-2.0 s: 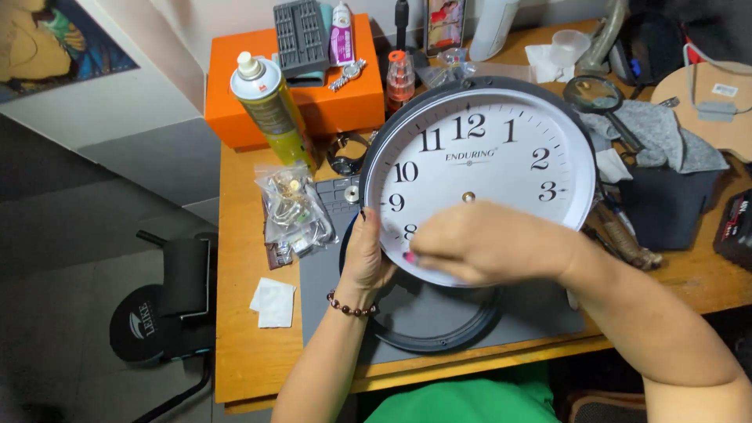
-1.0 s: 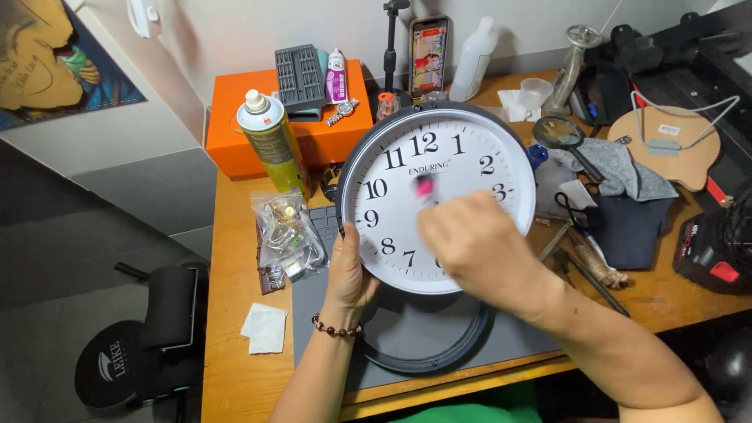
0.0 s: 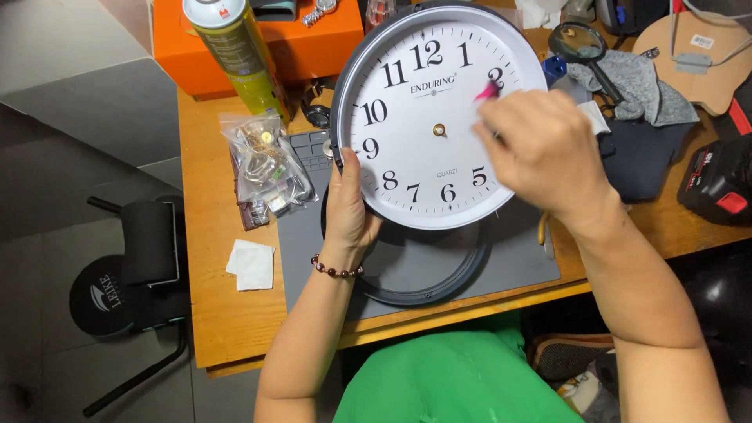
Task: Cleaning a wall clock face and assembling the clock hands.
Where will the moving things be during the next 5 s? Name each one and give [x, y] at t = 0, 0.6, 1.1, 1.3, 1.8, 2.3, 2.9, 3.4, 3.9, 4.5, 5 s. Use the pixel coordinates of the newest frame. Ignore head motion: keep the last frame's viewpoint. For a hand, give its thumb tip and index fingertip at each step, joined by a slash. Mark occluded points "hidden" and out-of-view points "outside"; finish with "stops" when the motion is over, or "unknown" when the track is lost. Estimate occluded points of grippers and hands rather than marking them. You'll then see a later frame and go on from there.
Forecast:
white-faced wall clock: [439, 120] [444, 125] [443, 119] [449, 125] [433, 122] [444, 126] [444, 121] [419, 109] [142, 242] [162, 312] [142, 299]
pink-tipped brush: [486, 103] [465, 85] [431, 136] [395, 193] [456, 127] [420, 199] [433, 198] [450, 174] [572, 241] [570, 230] [533, 175]
left hand: [347, 150]/[364, 128] [346, 152]/[367, 127] [345, 153]/[367, 127] [344, 157]/[368, 132] [340, 153]/[358, 128] [349, 153]/[366, 131] [342, 149]/[363, 129] [338, 163]/[335, 139] [131, 348]/[114, 350] [146, 380]/[174, 342] [124, 384]/[102, 351]
right hand: [474, 131]/[483, 127] [452, 121]/[457, 105] [427, 138]/[431, 131] [384, 172]/[394, 165] [436, 138]/[445, 128] [405, 206]/[422, 205] [423, 198]/[426, 192] [455, 176]/[456, 175] [607, 239]/[576, 228] [609, 220]/[586, 219] [532, 192]/[532, 178]

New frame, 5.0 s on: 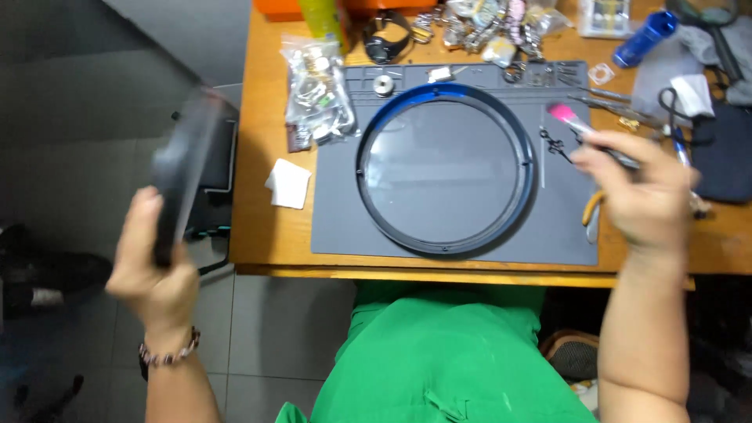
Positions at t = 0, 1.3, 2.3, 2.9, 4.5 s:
white-faced wall clock: [186, 170] [449, 164] [442, 167] stops
pink-tipped brush: [591, 134] [510, 52] [477, 65] stops
short black ornate clock hand: [555, 145] [555, 145] [555, 145] [542, 146] [433, 106]
dark navy cloth: [725, 153] [725, 153] [725, 153] [725, 153] [735, 166]
left hand: [166, 240]/[151, 205] [382, 157]/[381, 147] [373, 179]/[358, 144] [399, 150]/[390, 125] [436, 116]/[438, 118]
right hand: [584, 153]/[588, 138] [525, 74]/[507, 64] [558, 75]/[557, 76] [551, 146]/[555, 147] outside

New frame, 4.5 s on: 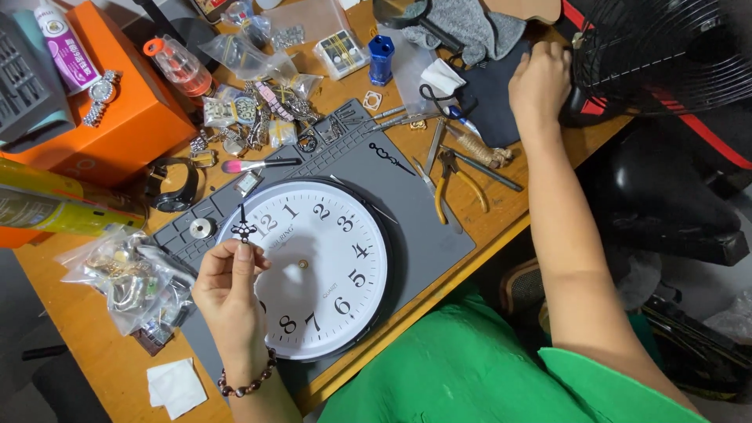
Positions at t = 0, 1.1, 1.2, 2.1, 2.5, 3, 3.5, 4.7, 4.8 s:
short black ornate clock hand: [243, 227] [240, 223] [246, 219] [259, 207] [204, 212] [237, 206] [206, 211] [269, 207] [266, 215]
dark navy cloth: [499, 100] [650, 156] [635, 180] [263, 211] [252, 216] [256, 223] [247, 214] [284, 224] [270, 220]
left hand: [243, 249]/[248, 247] [236, 244]/[237, 238] [244, 241]/[244, 235] [262, 229]/[267, 226] [219, 232]/[227, 228] [246, 228]/[246, 222] [218, 237]/[224, 228] [267, 239]/[265, 237] [268, 240]/[265, 238]
right hand: [529, 57]/[534, 57] [703, 134]/[698, 121] [663, 129]/[643, 131] [294, 213]/[275, 205] [373, 202]/[364, 188] [464, 60]/[477, 65] [282, 207]/[285, 221] [280, 212]/[265, 215] [281, 209]/[264, 210]

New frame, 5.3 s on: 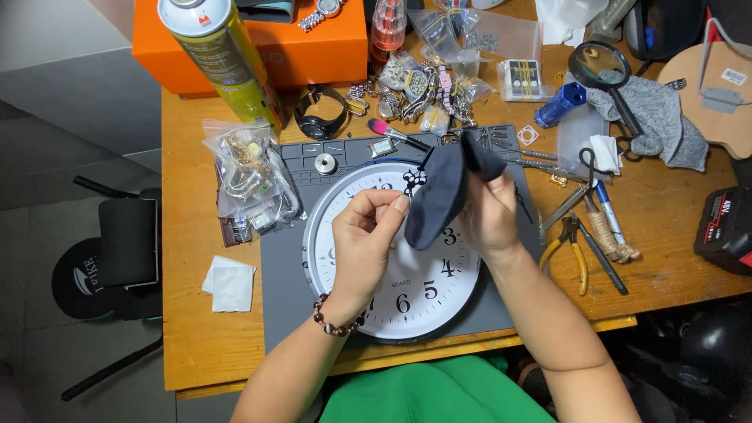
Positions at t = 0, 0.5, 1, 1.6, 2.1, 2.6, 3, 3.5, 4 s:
short black ornate clock hand: [415, 179] [432, 190] [427, 186] [437, 207] [412, 198] [391, 189] hidden hidden hidden
dark navy cloth: [447, 188] [451, 192] [485, 169] [473, 166] [429, 201] [446, 194] [441, 216] [439, 213] [446, 228]
left hand: [405, 203]/[405, 199] [417, 212]/[416, 208] [410, 210]/[410, 205] [414, 222]/[412, 219] [410, 202]/[406, 190] [395, 195]/[388, 189] [421, 224]/[427, 215] [421, 221]/[429, 213] [428, 215]/[433, 215]
right hand: [463, 168]/[453, 172] [461, 184]/[458, 192] [436, 200]/[443, 187] [492, 186]/[490, 154] [427, 199]/[428, 200] [467, 175]/[463, 164] [426, 196]/[426, 201] [433, 190]/[430, 201] [426, 197]/[429, 202]

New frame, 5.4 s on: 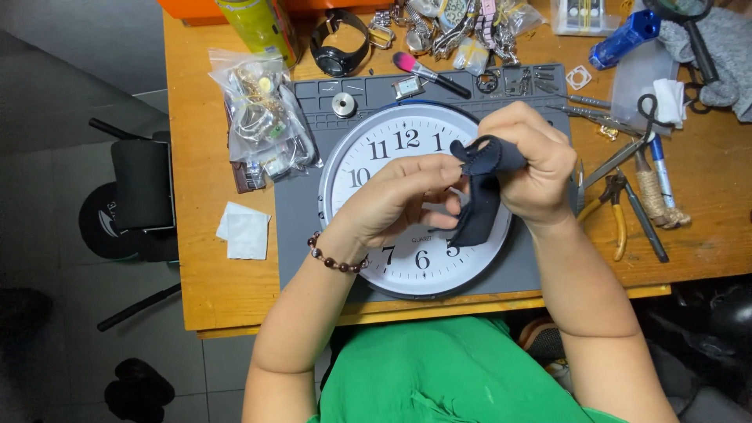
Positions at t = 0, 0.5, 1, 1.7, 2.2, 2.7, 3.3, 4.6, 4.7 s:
short black ornate clock hand: [463, 170] [467, 168] [448, 135] [451, 142] [441, 150] [433, 158] [330, 95] [379, 188] [446, 165]
dark navy cloth: [482, 176] [485, 179] [460, 178] [475, 170] [478, 183] [546, 193] [745, 139] [745, 182] [745, 182]
small round metal block: [343, 105] [343, 105] [343, 105] [343, 105] [343, 105] [343, 105] [343, 105] [548, 133] [551, 165]
left hand: [450, 175]/[471, 180] [449, 177]/[462, 160] [446, 148]/[444, 131] [438, 142]/[438, 138] [440, 147]/[435, 140] [422, 155]/[430, 146] [321, 108]/[321, 104] [369, 195]/[366, 186] [436, 160]/[433, 161]
right hand: [472, 134]/[473, 156] [502, 150]/[474, 146] [459, 128]/[456, 134] [483, 105]/[480, 117] [452, 132]/[459, 118] [504, 160]/[510, 134] [683, 162]/[706, 156] [541, 156]/[539, 120] [549, 184]/[548, 153]

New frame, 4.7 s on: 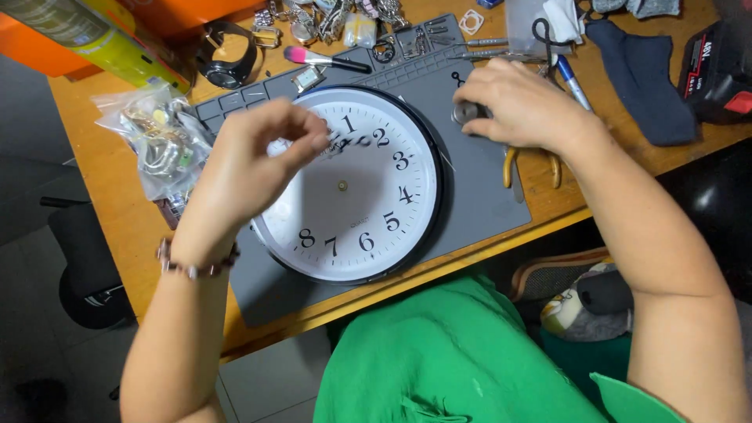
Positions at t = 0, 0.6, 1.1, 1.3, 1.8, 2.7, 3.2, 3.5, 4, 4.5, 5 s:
short black ornate clock hand: [338, 142] [419, 118] [470, 103] [476, 104] [461, 114] [464, 116] [465, 117] [462, 117] stops
small round metal block: [466, 113] [464, 128] stops
tool with twine-wrapped handle: [572, 112] [572, 112] [572, 112] [572, 112] [572, 112] [572, 112] [572, 105] [570, 101] [525, 73] [627, 93] [489, 85]
dark metal rod: [577, 139] [577, 139] [577, 139] [577, 139] [577, 139] [577, 139] [577, 139] [564, 141] [546, 132] stops
blue and white marker: [572, 81] [572, 81] [572, 81] [572, 81] [572, 81] [572, 81] [572, 81] [573, 72] [566, 68] [554, 59] [554, 59]
left hand: [326, 139]/[325, 142] [447, 105]/[451, 97] [452, 95]/[463, 93] [466, 94]/[475, 96] [448, 104]/[437, 116] [458, 112]/[449, 116] [457, 115]/[449, 118] [454, 115]/[446, 119] [453, 114]/[432, 111] [455, 114]/[441, 113] [451, 115]/[430, 115]
right hand: [464, 132]/[456, 102] [582, 130]/[585, 103] [519, 125]/[523, 109] [489, 116]/[490, 105] [523, 101]/[519, 89] [598, 127]/[597, 120] [567, 115]/[579, 106] [569, 110]/[572, 113] [529, 73]/[530, 64] [626, 72]/[630, 39] [489, 93]/[487, 69]

